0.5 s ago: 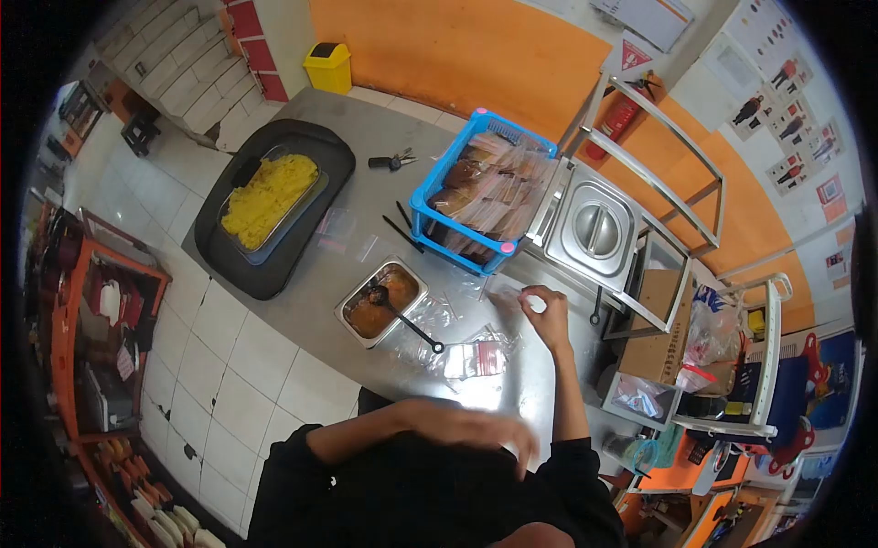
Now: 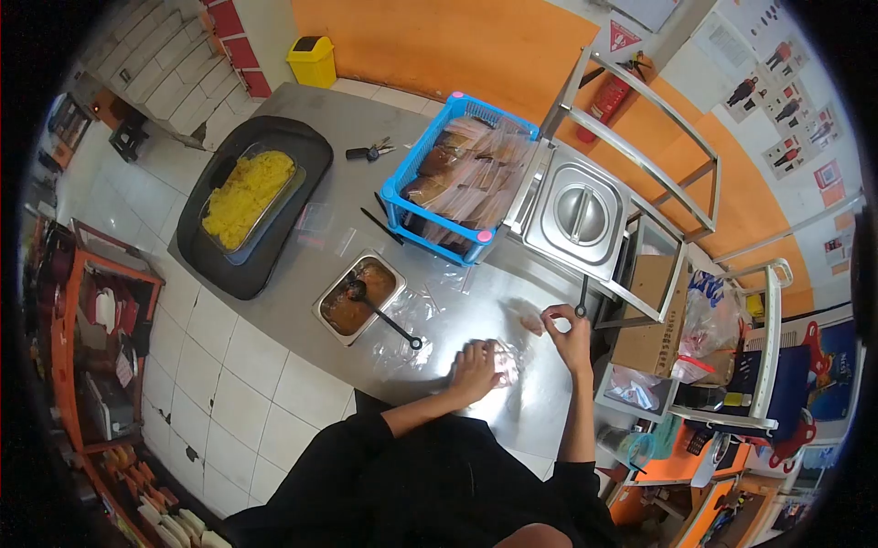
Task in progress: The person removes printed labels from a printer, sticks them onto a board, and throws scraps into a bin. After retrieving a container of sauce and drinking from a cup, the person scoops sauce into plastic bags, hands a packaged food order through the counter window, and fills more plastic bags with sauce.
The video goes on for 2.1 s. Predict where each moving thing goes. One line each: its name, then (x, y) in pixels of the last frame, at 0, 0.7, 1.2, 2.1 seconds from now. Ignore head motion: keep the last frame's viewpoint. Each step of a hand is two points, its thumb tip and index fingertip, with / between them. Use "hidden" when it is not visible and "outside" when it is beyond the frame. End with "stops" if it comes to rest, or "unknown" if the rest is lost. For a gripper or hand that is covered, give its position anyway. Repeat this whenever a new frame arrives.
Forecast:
small sauce-filled plastic bag: (527, 319) (495, 292) (470, 277) (470, 277)
stack of empty clear plastic bags: (498, 364) (500, 385) stops
single empty clear plastic bag: hidden (483, 339) (402, 377) (296, 330)
left hand: (500, 371)/(492, 338) (475, 335)/(471, 333) (399, 380)/(407, 368) (293, 336)/(297, 322)
right hand: (548, 315)/(549, 311) (510, 283)/(511, 281) (476, 304)/(489, 283) (313, 331)/(318, 316)

